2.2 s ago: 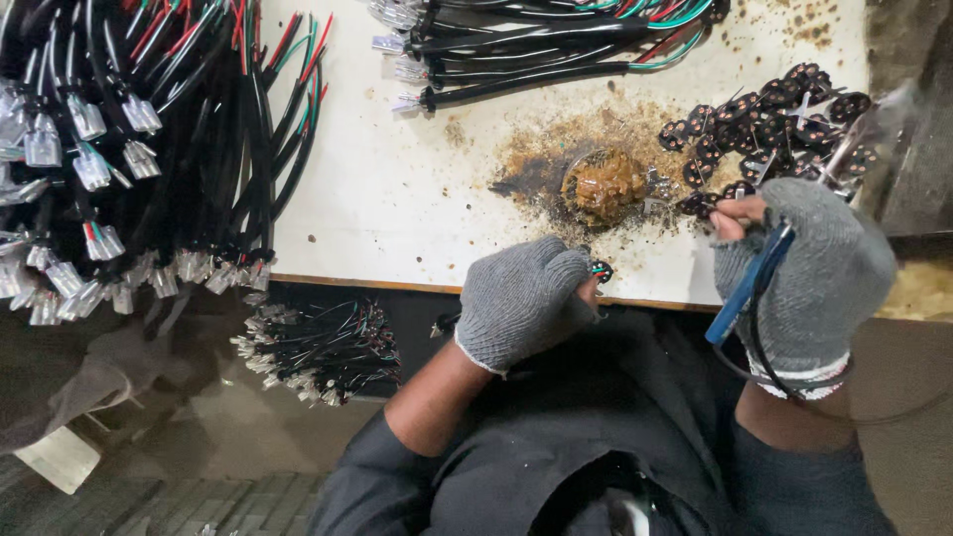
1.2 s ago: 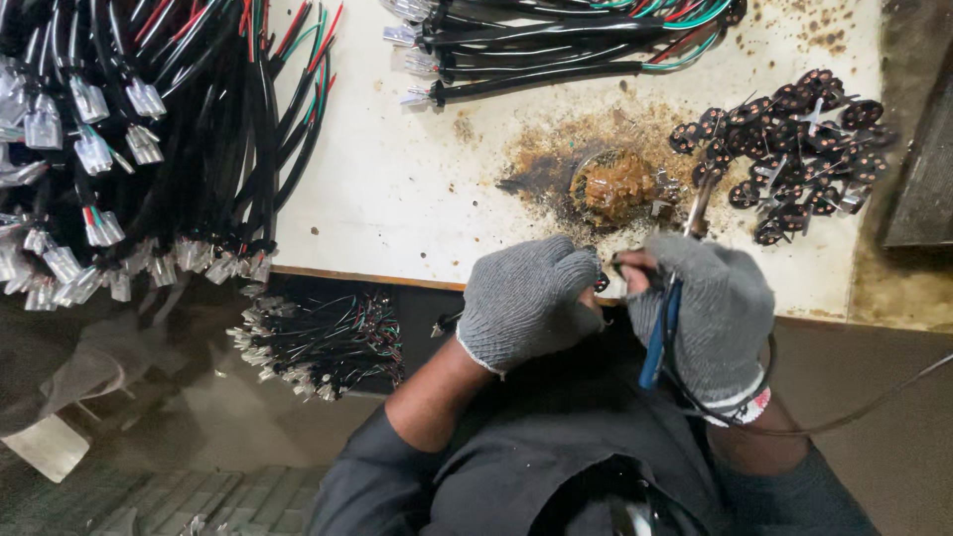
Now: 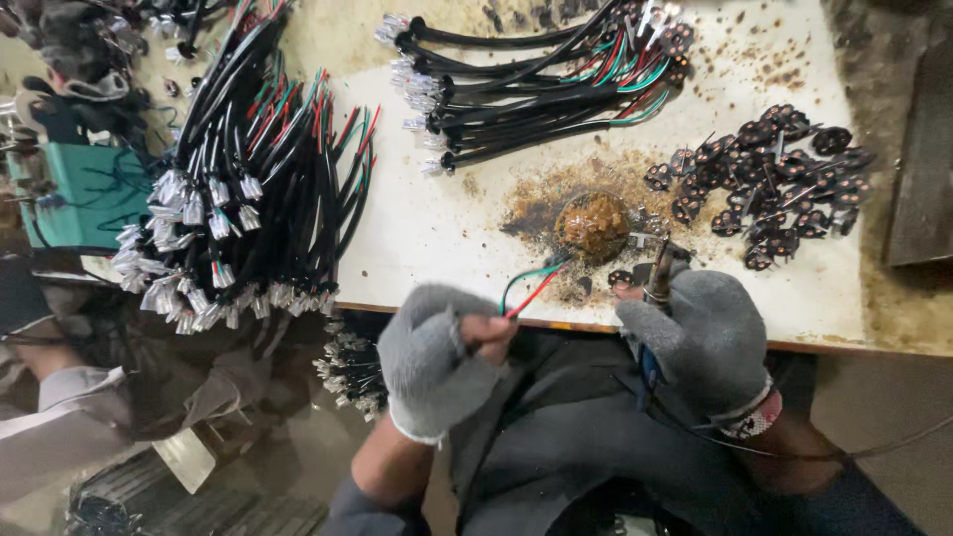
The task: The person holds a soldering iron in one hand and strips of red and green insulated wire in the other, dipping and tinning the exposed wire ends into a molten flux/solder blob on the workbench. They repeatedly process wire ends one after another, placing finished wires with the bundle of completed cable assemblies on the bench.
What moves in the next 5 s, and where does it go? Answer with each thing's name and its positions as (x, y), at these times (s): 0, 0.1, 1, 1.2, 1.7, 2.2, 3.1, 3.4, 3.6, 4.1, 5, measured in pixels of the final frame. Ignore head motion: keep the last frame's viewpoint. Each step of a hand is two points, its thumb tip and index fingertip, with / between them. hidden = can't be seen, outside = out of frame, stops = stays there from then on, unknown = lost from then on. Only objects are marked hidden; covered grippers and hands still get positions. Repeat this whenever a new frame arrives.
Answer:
blue-handled soldering iron: (652, 316) (654, 314) (719, 356) (685, 366) (660, 325) (664, 384) (672, 394) (671, 392) (670, 393) (660, 391) (688, 389)
black cable with red and green wires: (462, 337) (485, 273) (542, 150) stops
round black contact disc: (621, 280) (623, 278) (626, 322) (594, 345) (576, 331) (576, 310) (585, 310) (585, 312) (578, 304) stops
left hand: (502, 322)/(494, 326) (519, 262)/(515, 257) (591, 356)/(580, 310) (589, 367)/(586, 331) (565, 356)/(559, 334) (571, 318)/(570, 299) (582, 323)/(584, 301) (574, 331)/(585, 305) (578, 318)/(585, 297) (573, 317)/(582, 299) (581, 311)/(582, 295)
right hand: (633, 320)/(623, 311) (634, 319)/(625, 308) (642, 336)/(674, 337) (621, 349)/(652, 330) (624, 316)/(624, 298) (630, 395)/(627, 378) (637, 402)/(658, 395) (636, 404)/(653, 396) (637, 405)/(658, 393) (663, 395)/(620, 390) (640, 373)/(656, 361)

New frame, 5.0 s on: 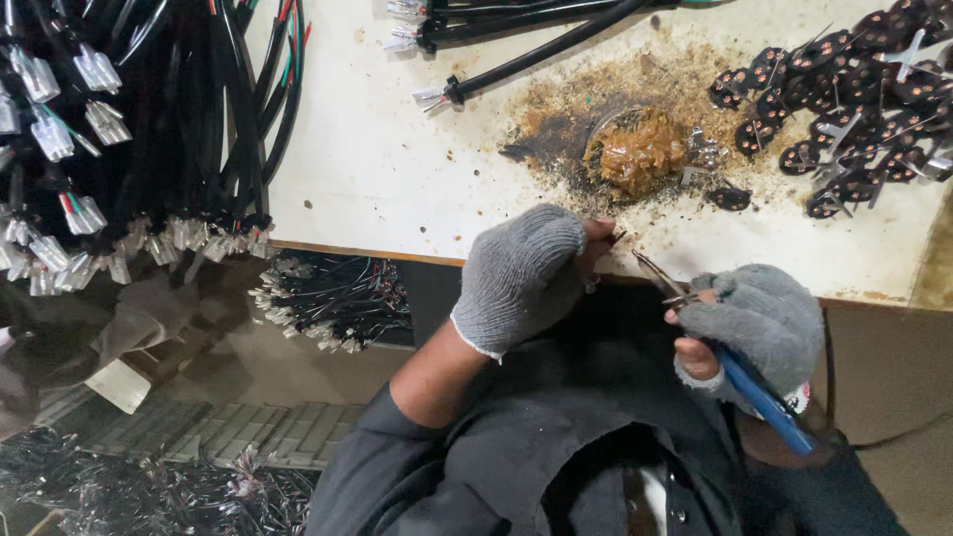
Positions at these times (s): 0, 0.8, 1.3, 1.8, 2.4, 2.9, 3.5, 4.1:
blue-handled soldering iron: (715, 342) (741, 331) (731, 315) (756, 303) (657, 296) (766, 257) (714, 239) (702, 252)
round black contact disc: (608, 243) (584, 275) (615, 284) (598, 274) (588, 264) (627, 239) (625, 229) (623, 222)
left hand: (604, 254)/(609, 236) (581, 281)/(586, 259) (597, 305)/(617, 278) (586, 279)/(597, 265) (564, 270)/(570, 259) (606, 293)/(638, 263) (316, 123)/(297, 120) (264, 106)/(226, 95)
right hand: (661, 323)/(678, 309) (705, 321)/(729, 292) (693, 315)/(690, 281) (673, 284)/(691, 264) (650, 274)/(628, 251) (669, 244)/(702, 246) (625, 234)/(660, 228) (623, 238)/(658, 217)

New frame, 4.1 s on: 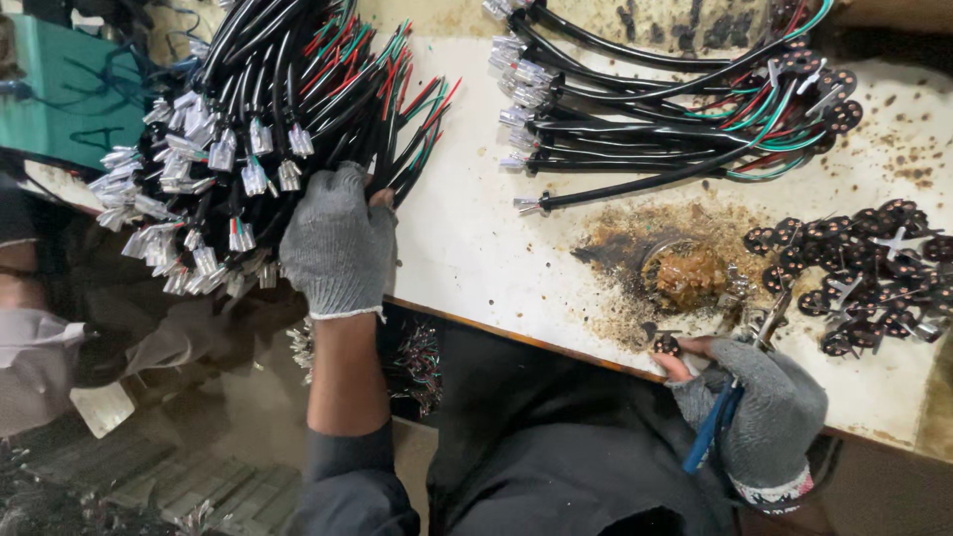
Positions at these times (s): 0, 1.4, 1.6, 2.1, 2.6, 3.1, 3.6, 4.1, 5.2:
blue-handled soldering iron: (737, 384) (818, 508) (793, 507) (800, 483) (810, 474) (785, 461) (776, 414) (752, 403) (730, 463)
black cable with red and green wires: (378, 182) (615, 466) (598, 452) (603, 444) (599, 435) (591, 425) (558, 362) (565, 341) (575, 374)
left hand: (387, 195)/(362, 183) (671, 493)/(677, 461) (648, 476)/(654, 441) (672, 467)/(669, 457) (672, 505)/(645, 473) (667, 450)/(657, 441) (643, 345)/(624, 340) (650, 305)/(631, 304) (646, 384)/(650, 367)
right hand: (665, 358)/(698, 345) (699, 480)/(715, 467) (709, 480)/(742, 471) (690, 461)/(720, 445) (706, 447)/(729, 442) (687, 446)/(719, 435) (699, 389)/(732, 388) (685, 365)/(719, 372) (687, 470)/(706, 423)

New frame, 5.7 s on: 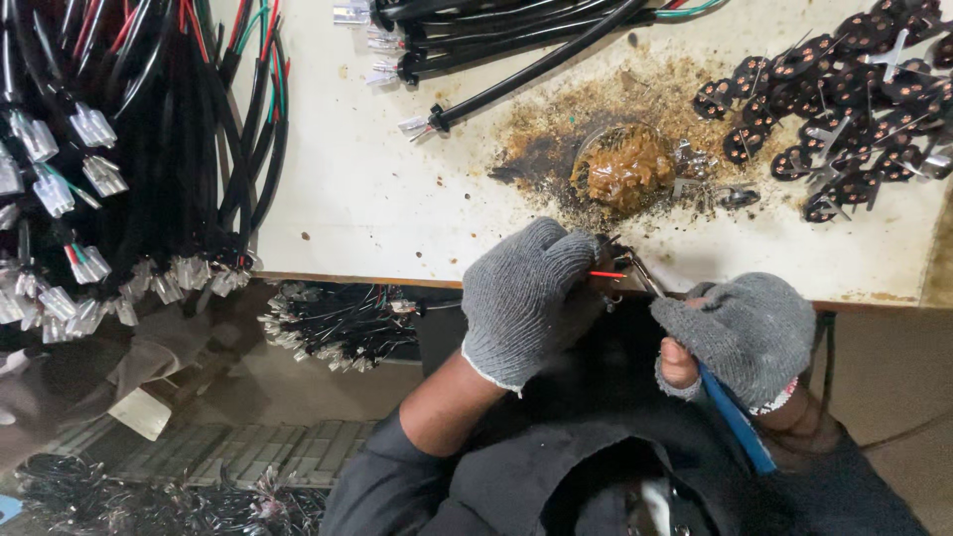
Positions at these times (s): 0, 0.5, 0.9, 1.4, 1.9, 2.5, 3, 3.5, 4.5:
blue-handled soldering iron: (695, 354) (689, 354) (690, 352) (698, 358) (705, 355) (696, 359) (705, 358) (714, 356) (714, 292)
left hand: (598, 285)/(597, 260) (601, 289)/(595, 259) (608, 293)/(593, 262) (603, 286)/(596, 258) (614, 290)/(592, 263) (610, 289)/(594, 258) (614, 289)/(592, 260) (603, 284)/(593, 258) (613, 273)/(596, 254)
right hand: (666, 341)/(658, 313) (666, 336)/(661, 321) (665, 343)/(656, 313) (671, 341)/(661, 311) (675, 339)/(671, 310) (668, 342)/(659, 315) (665, 337)/(662, 310) (675, 337)/(691, 309) (634, 265)/(654, 242)

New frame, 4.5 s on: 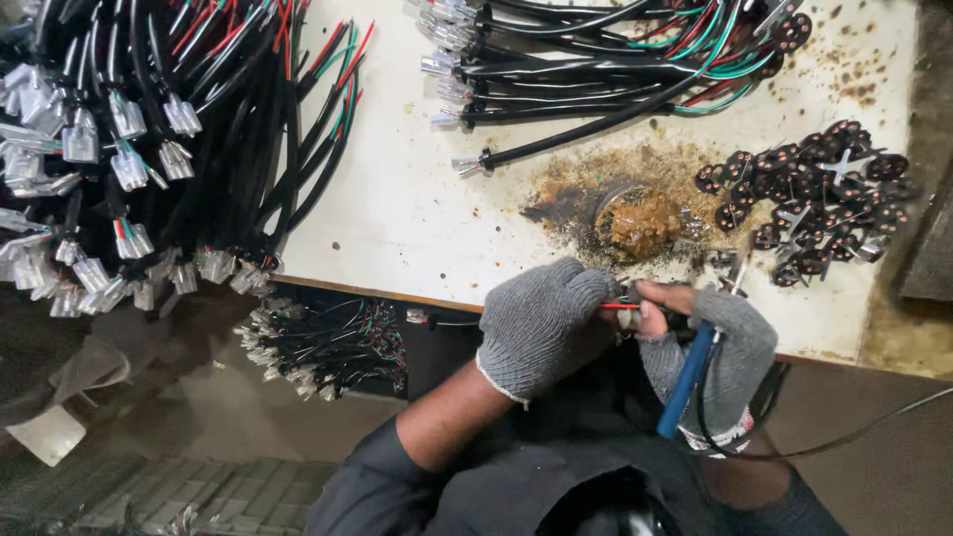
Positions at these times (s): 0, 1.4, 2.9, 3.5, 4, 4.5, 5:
blue-handled soldering iron: (703, 339) (727, 344) (740, 327) (757, 323) (752, 325) (748, 325) (715, 382)
black cable with red and green wires: (529, 317) (543, 343) (513, 258) (509, 256) (505, 254) (500, 264) (538, 360)
round black contact disc: (630, 293) (641, 320) (570, 152) (570, 155) (576, 155) (559, 159) (631, 336)
left hand: (615, 316)/(604, 298) (615, 356)/(612, 331) (599, 221)/(581, 210) (595, 224)/(579, 215) (602, 220)/(579, 217) (596, 234)/(578, 234) (597, 387)/(582, 387)
right hand: (636, 310)/(655, 292) (632, 347)/(716, 309) (657, 317)/(675, 308) (665, 324)/(754, 304) (666, 322)/(758, 308) (659, 322)/(749, 308) (653, 332)/(647, 329)

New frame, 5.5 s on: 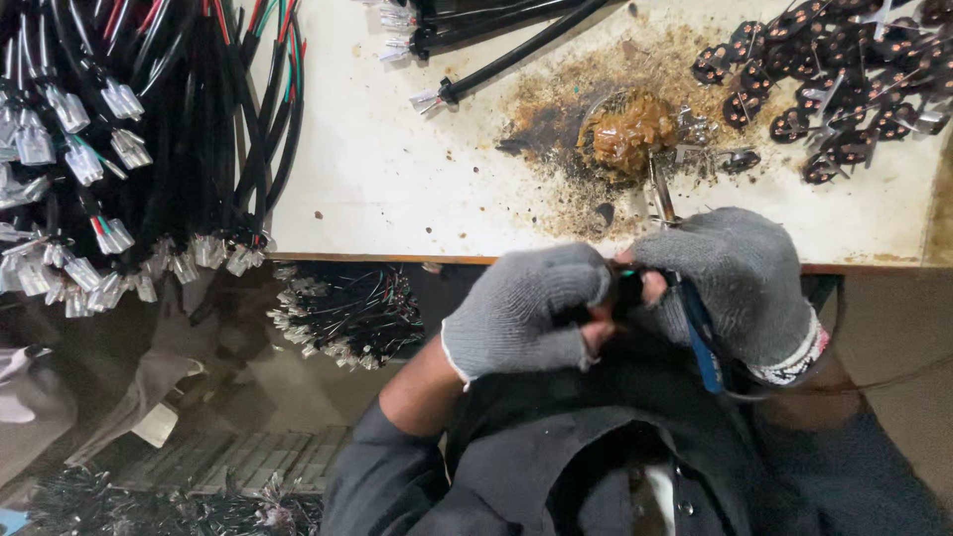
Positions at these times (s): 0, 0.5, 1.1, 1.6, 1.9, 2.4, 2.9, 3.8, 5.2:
blue-handled soldering iron: (685, 283) (694, 256) (693, 266) (699, 317) (695, 323) (688, 328) (709, 330) (692, 326) (807, 271)
black cable with red and green wires: (536, 305) (517, 258) (519, 261) (522, 257) (517, 258) stops
round black contact disc: (628, 283) (617, 220) (615, 228) (618, 225) (614, 224) (616, 224) (618, 226) (617, 230) (625, 226)
left hand: (606, 331)/(589, 308) (600, 262)/(591, 231) (603, 257)/(599, 231) (609, 241)/(600, 231) (608, 249)/(603, 227) (611, 254)/(604, 226) (611, 255)/(607, 226) (612, 246)/(607, 229) (612, 239)/(607, 234)
right hand: (630, 268)/(631, 251) (638, 251)/(639, 225) (647, 260)/(627, 229) (653, 313)/(657, 279) (661, 313)/(657, 291) (658, 314)/(665, 313) (674, 317)/(669, 293) (656, 315)/(650, 293) (731, 203)/(748, 194)

